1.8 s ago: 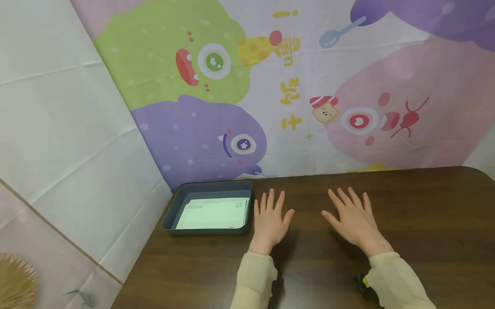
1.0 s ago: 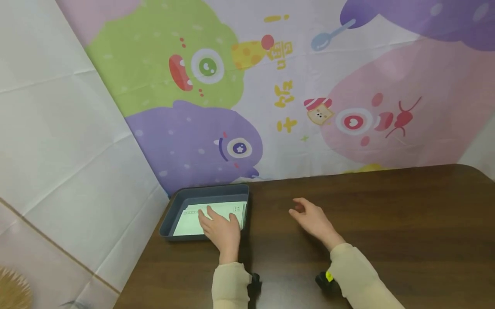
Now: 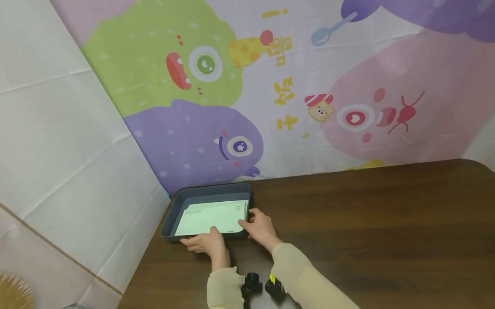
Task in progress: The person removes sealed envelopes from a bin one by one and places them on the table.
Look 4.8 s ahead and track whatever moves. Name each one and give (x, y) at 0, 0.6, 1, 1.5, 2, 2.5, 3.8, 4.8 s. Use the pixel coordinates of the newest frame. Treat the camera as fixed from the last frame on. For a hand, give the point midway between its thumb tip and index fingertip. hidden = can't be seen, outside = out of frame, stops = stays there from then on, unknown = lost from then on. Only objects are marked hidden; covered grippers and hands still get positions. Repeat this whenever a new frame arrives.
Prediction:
dark gray plastic bin: (208, 211) (208, 211) (209, 210) (214, 213) (218, 215) (223, 218) (243, 232) (248, 236)
left hand: (197, 232) (200, 232) (197, 231) (189, 234) (183, 234) (182, 237) (194, 237) (200, 233)
right hand: (242, 213) (244, 212) (246, 212) (251, 214) (256, 217) (261, 221) (285, 233) (290, 232)

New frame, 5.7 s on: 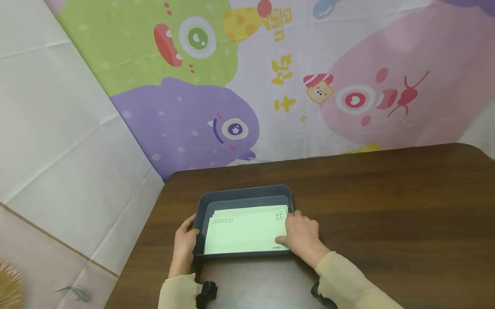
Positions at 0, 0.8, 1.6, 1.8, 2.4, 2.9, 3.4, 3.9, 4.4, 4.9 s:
pale green envelope: (247, 232) (251, 219) (272, 209) (278, 201) (307, 171) (321, 166) (325, 168) stops
right hand: (279, 230) (282, 213) (299, 197) (305, 190) (334, 171) (348, 168) (349, 169) stops

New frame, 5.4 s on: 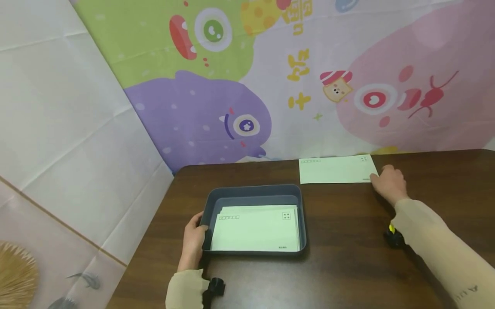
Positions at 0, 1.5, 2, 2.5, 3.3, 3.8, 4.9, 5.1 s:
pale green envelope: (255, 231) (255, 231) (258, 232) (259, 230) (266, 220) (290, 208) (358, 190) (353, 196)
right hand: (369, 171) (284, 233) (286, 228) (289, 215) (300, 209) (324, 197) (392, 187) (385, 192)

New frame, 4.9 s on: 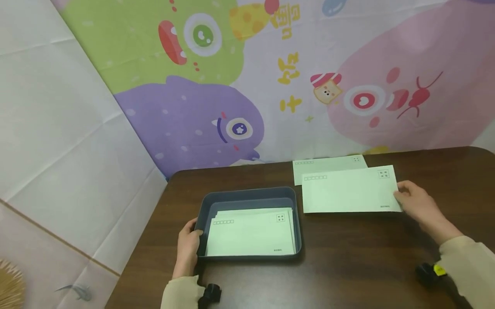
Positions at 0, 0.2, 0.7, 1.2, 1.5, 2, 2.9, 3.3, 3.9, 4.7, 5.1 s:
pale green envelope: (350, 191) (346, 196) (343, 202) (342, 200) (341, 200) (340, 199) (346, 196) stops
right hand: (384, 186) (378, 191) (374, 195) (374, 197) (372, 198) (364, 196) (288, 220) (281, 224) (277, 232) (278, 227) (282, 220)

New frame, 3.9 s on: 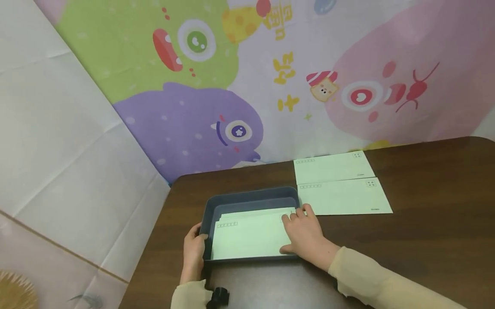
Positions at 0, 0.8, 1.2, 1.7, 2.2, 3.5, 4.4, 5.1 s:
pale green envelope: (254, 236) (251, 234) (252, 231) (255, 228) (259, 224) (299, 217) (340, 219) (359, 225)
right hand: (280, 233) (281, 227) (284, 220) (285, 215) (291, 211) (338, 211) (376, 213) (398, 218)

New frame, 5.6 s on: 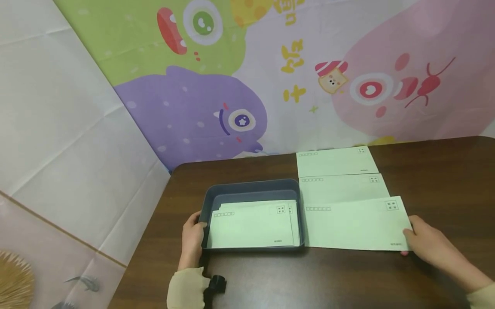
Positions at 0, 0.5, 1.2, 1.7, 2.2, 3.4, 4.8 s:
right hand: (394, 220) (393, 225) (391, 224) (387, 223) (332, 216) (277, 220) (277, 225)

